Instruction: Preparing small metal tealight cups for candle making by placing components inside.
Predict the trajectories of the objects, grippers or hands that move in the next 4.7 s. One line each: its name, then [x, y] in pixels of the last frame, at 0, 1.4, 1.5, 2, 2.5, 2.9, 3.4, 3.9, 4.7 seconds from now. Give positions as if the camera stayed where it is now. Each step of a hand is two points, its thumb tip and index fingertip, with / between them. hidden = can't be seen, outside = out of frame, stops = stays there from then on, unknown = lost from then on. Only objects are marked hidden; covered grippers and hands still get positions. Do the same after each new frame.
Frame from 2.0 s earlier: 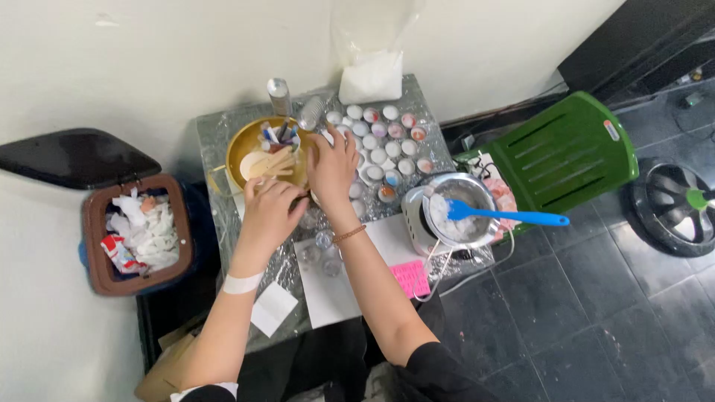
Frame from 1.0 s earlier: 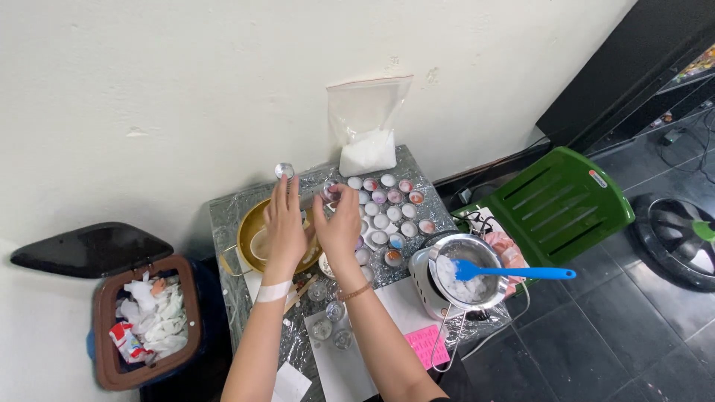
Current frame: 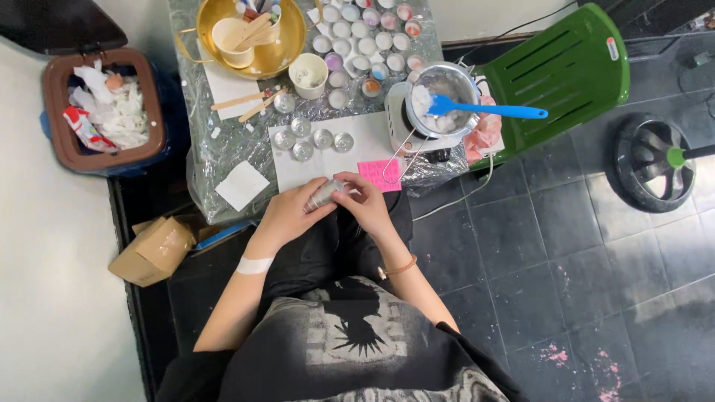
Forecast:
stack of metal tealight cups: [324, 195] [328, 191] [319, 190] [296, 189] [300, 187] [305, 185] [307, 190] [295, 188] [296, 199]
metal tealight cup: hidden hidden [341, 175] [321, 165] [315, 167] stops
metal tealight cup: hidden hidden hidden hidden hidden hidden hidden [340, 156] [316, 134]
left hand: [330, 204]/[322, 175] [331, 196]/[318, 175] [327, 192]/[312, 175] [310, 192]/[295, 174] [314, 192]/[301, 170] [315, 195]/[305, 172] [315, 201]/[315, 175] [311, 194]/[302, 166] [308, 211]/[301, 187]
right hand: [335, 197]/[336, 177] [345, 187]/[337, 184] [356, 182]/[346, 180] [318, 187]/[326, 183] [321, 200]/[327, 172] [318, 200]/[333, 169] [322, 196]/[327, 195] [342, 186]/[347, 179] [313, 205]/[315, 200]

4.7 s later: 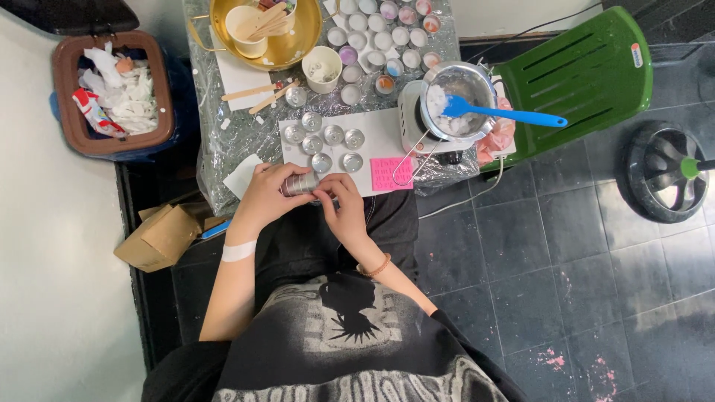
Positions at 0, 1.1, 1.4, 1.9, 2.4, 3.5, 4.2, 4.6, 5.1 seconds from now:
stack of metal tealight cups: [298, 184] [302, 175] [309, 181] [252, 159] [275, 169] [250, 144] [309, 169] [314, 162] [272, 163]
metal tealight cup: hidden hidden hidden [372, 160] [372, 137] stops
metal tealight cup: hidden hidden hidden hidden hidden [353, 168] [357, 152] stops
left hand: [311, 199]/[304, 173] [312, 188]/[306, 159] [319, 195]/[314, 170] [280, 172]/[258, 146] [298, 178]/[280, 156] [275, 147]/[262, 122] [320, 183]/[319, 150] [321, 179]/[322, 141] [291, 175]/[289, 147]
right hand: [317, 193]/[319, 188] [315, 187]/[319, 171] [320, 191]/[324, 190] [366, 173]/[370, 169] [365, 152]/[368, 140] [349, 177]/[355, 163] [319, 181]/[322, 176] [324, 174]/[325, 168] [355, 175]/[355, 175]

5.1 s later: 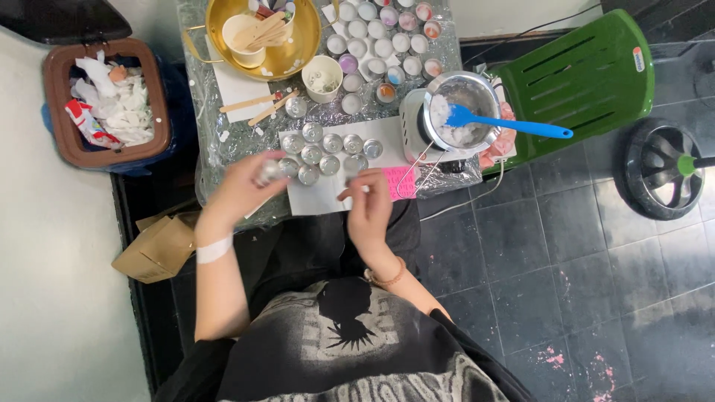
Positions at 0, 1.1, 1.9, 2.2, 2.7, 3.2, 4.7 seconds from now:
stack of metal tealight cups: [268, 172] [311, 171] [264, 174] [283, 172] [291, 175] [300, 171] [317, 160]
metal tealight cup: [356, 183] [332, 118] stops
metal tealight cup: hidden hidden [355, 170] [352, 148] [355, 123] stops
left hand: [287, 184]/[285, 155] [321, 187]/[315, 150] [286, 178]/[271, 139] [296, 177]/[290, 142] [305, 179]/[299, 149] [315, 178]/[310, 145] [329, 170]/[317, 143]
right hand: [352, 183]/[353, 182] [319, 182]/[322, 170] [348, 173]/[351, 169] [346, 157]/[349, 144] [354, 130]/[358, 127] [352, 132]/[360, 126] [358, 169]/[364, 155]

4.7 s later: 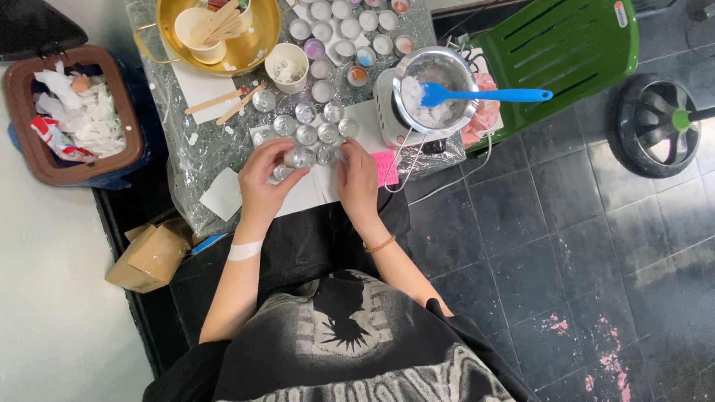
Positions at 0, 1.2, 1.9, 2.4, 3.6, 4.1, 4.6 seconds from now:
stack of metal tealight cups: [293, 160] [309, 164] [318, 170] [319, 167] hidden hidden hidden
left hand: [307, 169]/[291, 142] [313, 164]/[312, 156] [316, 166]/[320, 158] [323, 181]/[320, 153] [353, 122]/[361, 96] [326, 128]/[327, 114] [293, 194]/[286, 181]
right hand: [340, 163]/[345, 148] [317, 177]/[326, 161] [325, 168]/[328, 157] [330, 173]/[326, 157] [327, 172]/[329, 159] [327, 177]/[331, 164] [314, 179]/[311, 159]

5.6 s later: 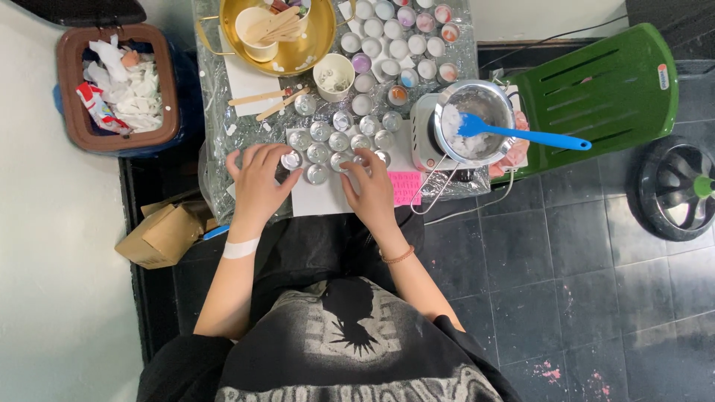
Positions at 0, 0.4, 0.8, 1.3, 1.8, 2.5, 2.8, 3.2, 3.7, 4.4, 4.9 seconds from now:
white adhesive dot sheet: [235, 191] [248, 187] [261, 183] [309, 163] [345, 168] [329, 164] [328, 166] [327, 159] [322, 168] [247, 153] [257, 150]
left hand: [300, 170]/[289, 152] [287, 160]/[291, 153] [274, 176]/[260, 156] [315, 151]/[302, 144] [339, 172]/[348, 149] [340, 173]/[326, 148] [336, 171]/[311, 148] [322, 166]/[321, 150] [322, 176]/[321, 157] [257, 158]/[244, 139] [262, 153]/[237, 121]
right hand: [342, 178]/[344, 167] [345, 179]/[347, 168] [341, 180]/[342, 169] [327, 179]/[328, 161] [350, 161]/[355, 145] [352, 165]/[351, 156] [354, 165]/[360, 151] [355, 164]/[363, 154] [348, 161]/[348, 155] [360, 163]/[358, 162] [362, 161]/[360, 162]

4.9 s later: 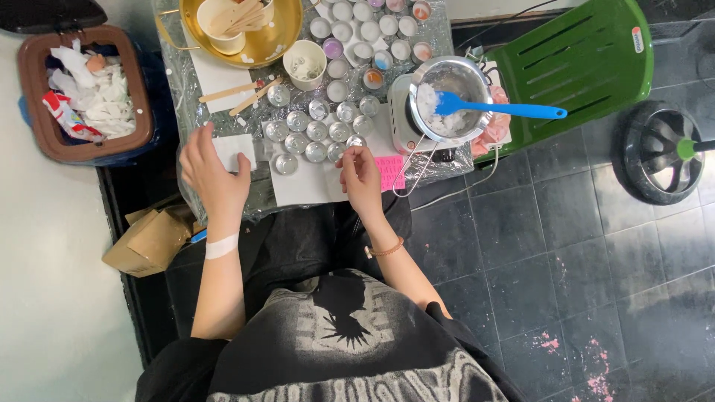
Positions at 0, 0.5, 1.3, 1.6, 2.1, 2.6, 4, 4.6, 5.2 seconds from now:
small clear adhesive dot strip: [335, 170] [336, 155] [331, 159] [333, 152] [335, 151] [336, 154] [328, 153] stops
left hand: [242, 155]/[212, 125] [333, 160]/[332, 153] [298, 140]/[299, 152] [330, 159]/[328, 153] [333, 159]/[331, 152] [334, 160]/[331, 158] [324, 156]/[322, 152] stops
right hand: [346, 155]/[344, 156] [339, 153]/[337, 152] [337, 155]/[336, 153] [337, 152]/[338, 150] [340, 155]/[336, 152] [337, 158]/[337, 154] [329, 157]/[333, 152] [330, 160]/[333, 154] [327, 163]/[335, 158]

